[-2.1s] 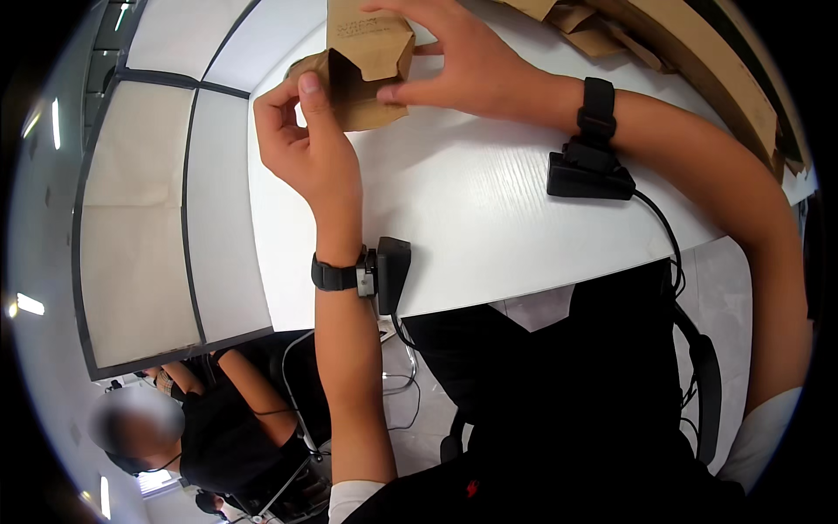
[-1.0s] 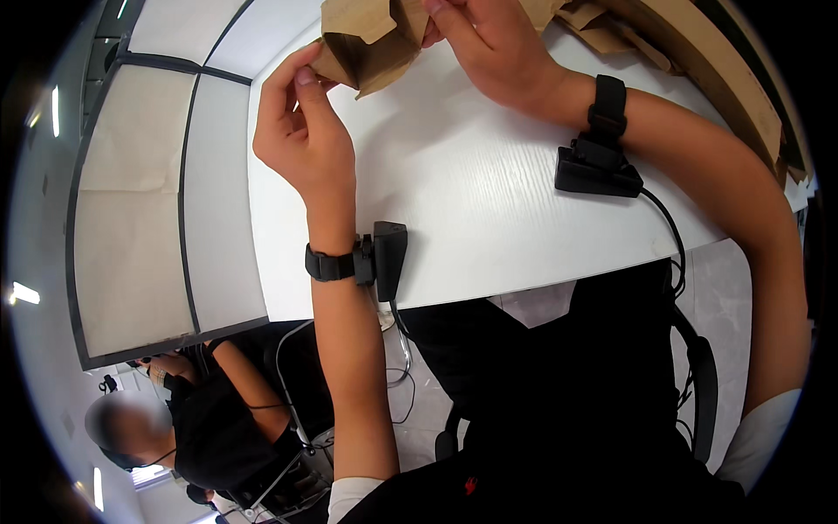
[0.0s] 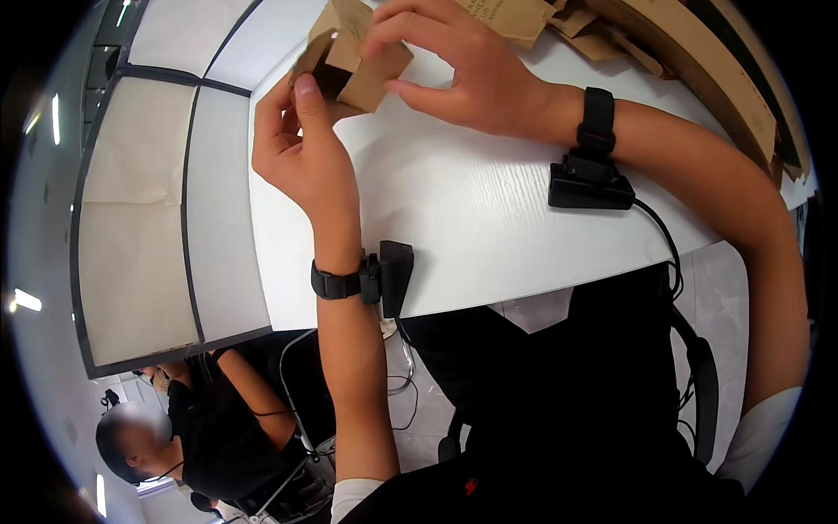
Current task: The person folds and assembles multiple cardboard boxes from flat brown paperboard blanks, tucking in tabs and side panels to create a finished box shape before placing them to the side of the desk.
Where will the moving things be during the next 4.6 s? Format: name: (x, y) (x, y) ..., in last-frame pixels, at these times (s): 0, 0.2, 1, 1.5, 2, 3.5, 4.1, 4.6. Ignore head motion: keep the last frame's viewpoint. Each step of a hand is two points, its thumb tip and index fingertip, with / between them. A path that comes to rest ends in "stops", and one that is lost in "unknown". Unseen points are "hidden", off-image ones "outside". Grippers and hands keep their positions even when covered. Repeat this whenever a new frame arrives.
brown paperboard box: (351, 55) (347, 60) (366, 56) (368, 57) (372, 58) (358, 47) (349, 46) (314, 47)
left hand: (303, 79)/(309, 72) (304, 84)/(316, 82) (365, 86)/(358, 60) (370, 91)/(350, 76) (368, 84)/(331, 70) (386, 90)/(353, 42) (370, 81)/(323, 47) (334, 86)/(265, 74)
right hand: (393, 87)/(366, 28) (390, 123)/(357, 36) (388, 94)/(345, 51) (388, 86)/(348, 62) (392, 82)/(346, 57) (412, 71)/(371, 16) (399, 72)/(358, 24) (408, 87)/(345, 53)

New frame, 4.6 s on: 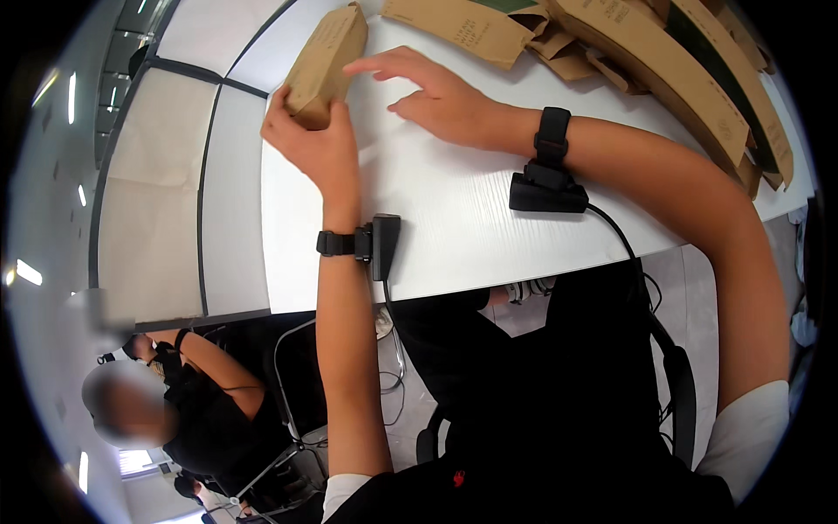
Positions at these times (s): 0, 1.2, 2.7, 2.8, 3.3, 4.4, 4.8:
brown paperboard box: (323, 63) (193, 317) hidden hidden hidden hidden hidden
brown paperboard box: (458, 24) (458, 24) (373, 46) (369, 48) (417, 42) (427, 91) (387, 63)
left hand: (338, 98)/(280, 84) (227, 303)/(218, 309) (369, 70)/(355, 56) (369, 71)/(355, 53) (412, 96)/(388, 46) (369, 93)/(323, 61) (367, 101)/(303, 57)
right hand: (401, 103)/(348, 71) (442, 77)/(407, 81) (398, 85)/(391, 67) (397, 82)/(390, 69) (412, 14)/(390, 51) (396, 104)/(372, 35) (404, 86)/(375, 22)

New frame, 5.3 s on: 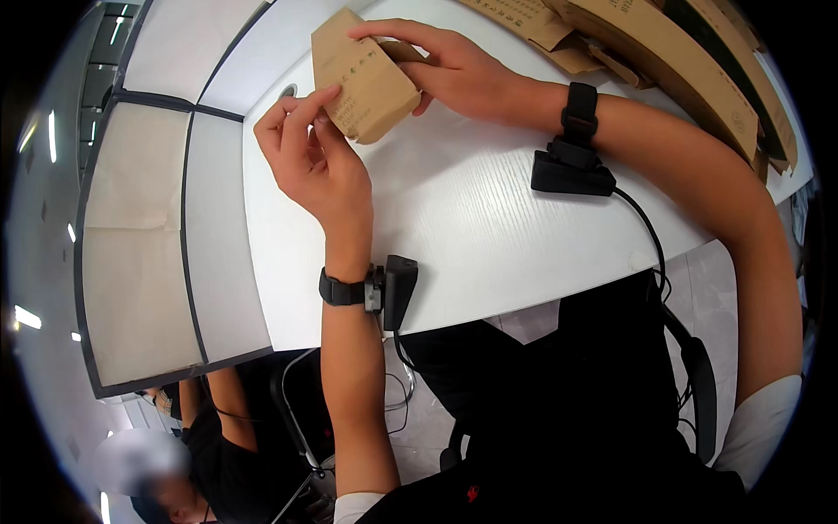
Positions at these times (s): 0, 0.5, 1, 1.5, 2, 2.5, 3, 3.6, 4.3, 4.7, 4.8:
brown paperboard box: (363, 79) (397, 73) (330, 74) (362, 52) (350, 74) (353, 89) (342, 88) (350, 79) (343, 77) (351, 77) (354, 77)
left hand: (346, 117)/(323, 77) (378, 126)/(388, 89) (352, 106)/(267, 80) (392, 101)/(338, 68) (332, 112)/(338, 80) (334, 96)/(330, 95) (331, 96)/(328, 93) (328, 99)/(314, 82) (350, 99)/(301, 93) (340, 111)/(307, 74) (343, 120)/(321, 79)
right hand: (400, 72)/(351, 38) (391, 34)/(387, 42) (383, 120)/(353, 0) (385, 76)/(373, 8) (389, 63)/(348, 48) (390, 66)/(360, 62) (393, 103)/(367, 75) (389, 71)/(342, 43) (383, 130)/(333, 76) (378, 113)/(342, 82) (379, 111)/(342, 83)

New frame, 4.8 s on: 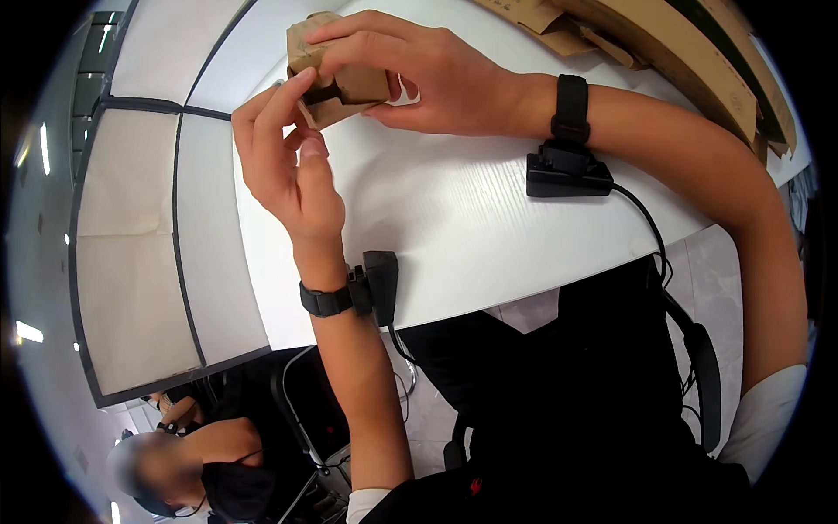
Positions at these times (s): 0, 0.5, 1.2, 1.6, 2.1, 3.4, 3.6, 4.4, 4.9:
brown paperboard box: (335, 68) (330, 73) (336, 77) (337, 75) (334, 72) (328, 67) (326, 60) (165, 470) (201, 369)
left hand: (326, 113)/(301, 71) (337, 107)/(314, 100) (341, 100)/(307, 97) (341, 98)/(302, 97) (334, 97)/(285, 67) (342, 97)/(280, 61) (377, 93)/(278, 51) (214, 495)/(212, 512) (199, 355)/(192, 365)
right hand: (363, 102)/(323, 74) (359, 111)/(312, 85) (359, 111)/(304, 81) (359, 110)/(301, 82) (355, 111)/(311, 76) (368, 98)/(325, 34) (377, 93)/(320, 48) (422, 88)/(376, 78) (428, 92)/(395, 94)

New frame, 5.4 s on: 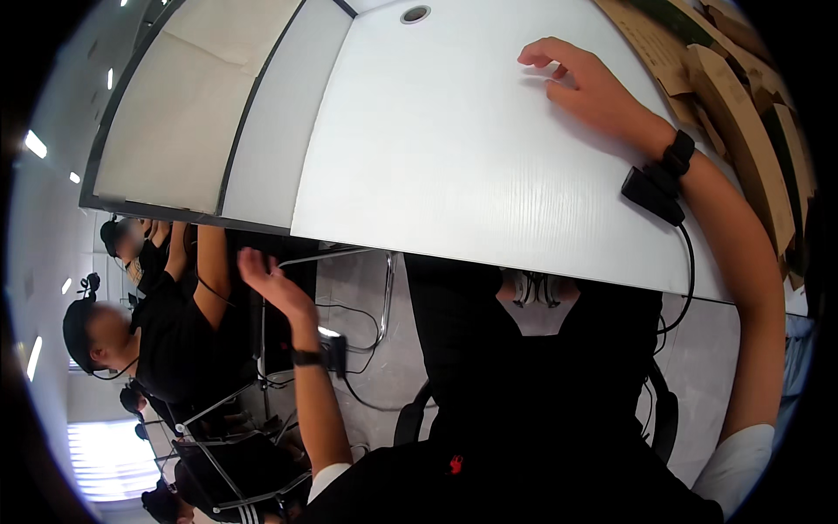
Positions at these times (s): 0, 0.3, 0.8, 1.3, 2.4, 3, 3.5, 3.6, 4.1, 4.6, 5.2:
brown paperboard box: (651, 47) (610, 12) (599, 34) (463, 89) (524, 2) (534, 10) (539, 15) (545, 14) (549, 22) (532, 10) (561, 13)
left hand: (267, 269)/(239, 255) (382, 309)/(361, 277) (468, 339)/(471, 318) (465, 67)/(438, 50) (464, 31)/outside (484, 34)/(476, 17) (476, 13)/(468, 17) (479, 13)/(475, 21) (461, 3)/(466, 41) outside/(413, 35) (464, 31)/(481, 22)
right hand: (555, 84)/(524, 60) (610, 25)/outside (597, 33)/(619, 22) (484, 61)/(488, 42) (508, 20)/outside (514, 36)/(497, 2) (520, 27)/(498, 11) (524, 22)/(508, 10) (523, 30)/(535, 46) (503, 34)/(524, 66) (545, 2)/(547, 13)

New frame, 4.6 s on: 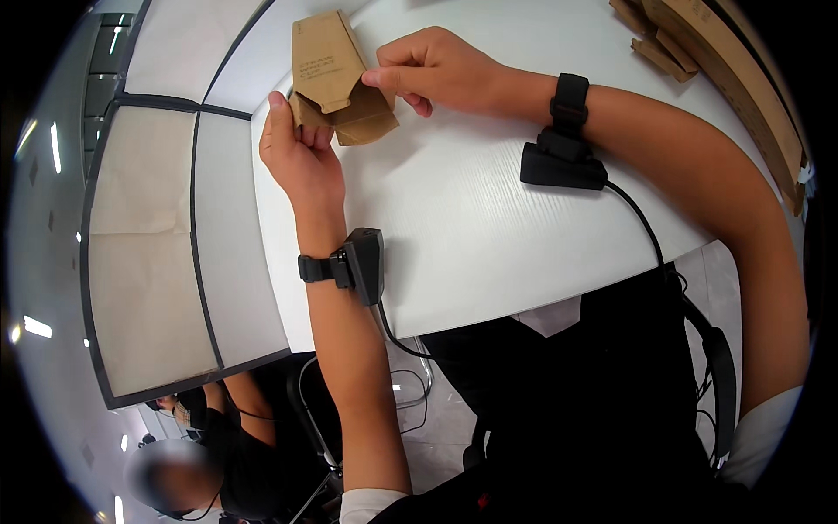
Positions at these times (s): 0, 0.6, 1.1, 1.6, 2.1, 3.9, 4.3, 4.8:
brown paperboard box: (335, 76) (365, 56) (342, 67) (341, 67) (354, 52) (350, 61) stops
left hand: (271, 95)/(290, 131) (334, 98)/(343, 79) (372, 88)/(342, 68) (345, 83)/(331, 71) (347, 88)/(304, 61) (358, 87)/(325, 72) (329, 99)/(335, 70) (348, 85)/(339, 91)
right hand: (368, 79)/(408, 98) (390, 17)/(403, 25) (372, 44)/(374, 50) (371, 54)/(347, 35) (379, 38)/(368, 23) (373, 94)/(326, 46) (369, 92)/(332, 43) (368, 96)/(328, 60)

